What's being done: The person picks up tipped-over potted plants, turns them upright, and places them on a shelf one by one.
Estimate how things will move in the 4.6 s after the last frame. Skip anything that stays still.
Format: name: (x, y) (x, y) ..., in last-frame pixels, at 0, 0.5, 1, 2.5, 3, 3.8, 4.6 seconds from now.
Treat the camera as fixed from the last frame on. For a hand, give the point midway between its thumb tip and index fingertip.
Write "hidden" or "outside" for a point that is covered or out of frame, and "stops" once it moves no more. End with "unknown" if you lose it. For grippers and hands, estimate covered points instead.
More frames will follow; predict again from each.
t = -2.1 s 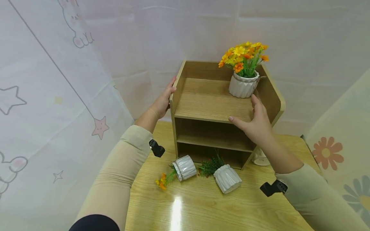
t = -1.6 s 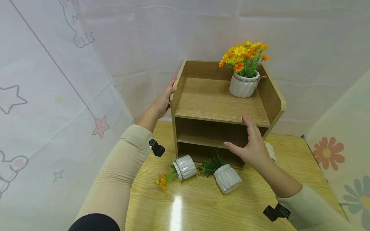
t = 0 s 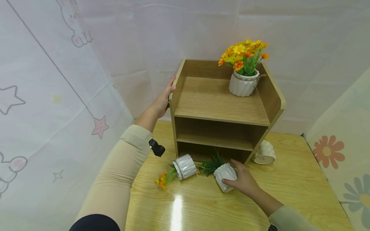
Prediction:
white pot with green grass and small orange flowers: (224, 175) (223, 175) (223, 174) (222, 174) (224, 176) (229, 180) (232, 181)
right hand: (232, 171) (230, 173) (229, 173) (229, 176) (232, 179) (237, 182) (239, 185)

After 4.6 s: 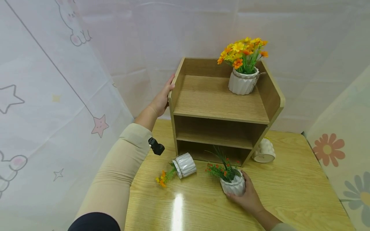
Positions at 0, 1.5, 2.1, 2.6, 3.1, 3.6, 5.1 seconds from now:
white pot with green grass and small orange flowers: (231, 180) (223, 178) (224, 177) (224, 177) (224, 176) (224, 172) (224, 149)
right hand: (239, 183) (230, 180) (231, 179) (231, 179) (231, 179) (231, 174) (233, 147)

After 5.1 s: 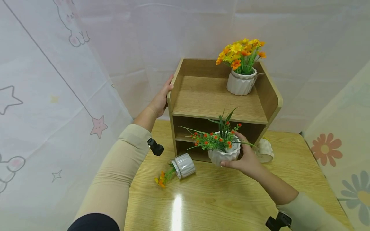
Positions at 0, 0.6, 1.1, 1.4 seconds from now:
white pot with green grass and small orange flowers: (223, 149) (227, 123) (219, 99) (214, 89)
right hand: (232, 147) (236, 120) (227, 95) (222, 86)

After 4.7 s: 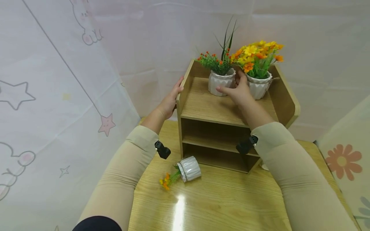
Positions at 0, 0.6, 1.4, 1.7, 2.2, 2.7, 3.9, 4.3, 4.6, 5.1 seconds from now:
right hand: (232, 76) (226, 91) (208, 116) (202, 126) (192, 145) (190, 157) (190, 168) (190, 169) (192, 169) (194, 169)

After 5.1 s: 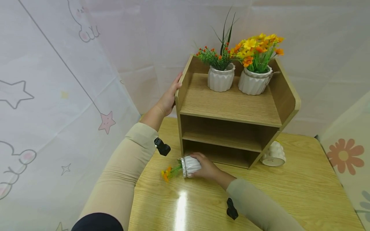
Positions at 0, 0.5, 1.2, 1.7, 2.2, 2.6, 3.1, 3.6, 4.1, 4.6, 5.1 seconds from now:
white ribbed pot with a few yellow-orange flowers: (189, 167) (191, 167) (193, 164) (200, 162) (204, 164) (206, 166) (208, 169) (209, 171) (209, 171) (209, 171) (211, 167)
right hand: (194, 166) (196, 167) (199, 165) (207, 165) (211, 166) (213, 169) unknown

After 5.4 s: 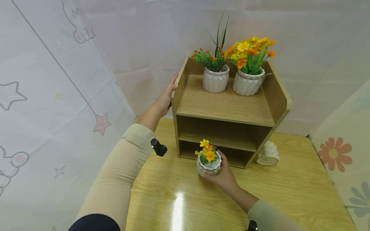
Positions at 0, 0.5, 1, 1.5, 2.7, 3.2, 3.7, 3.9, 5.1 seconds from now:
white ribbed pot with a few yellow-orange flowers: (209, 162) (213, 152) (223, 135) (242, 107) (250, 95) stops
right hand: (215, 163) (220, 152) (231, 136) (249, 107) (259, 92) (258, 92) (258, 92) (260, 92) (291, 79)

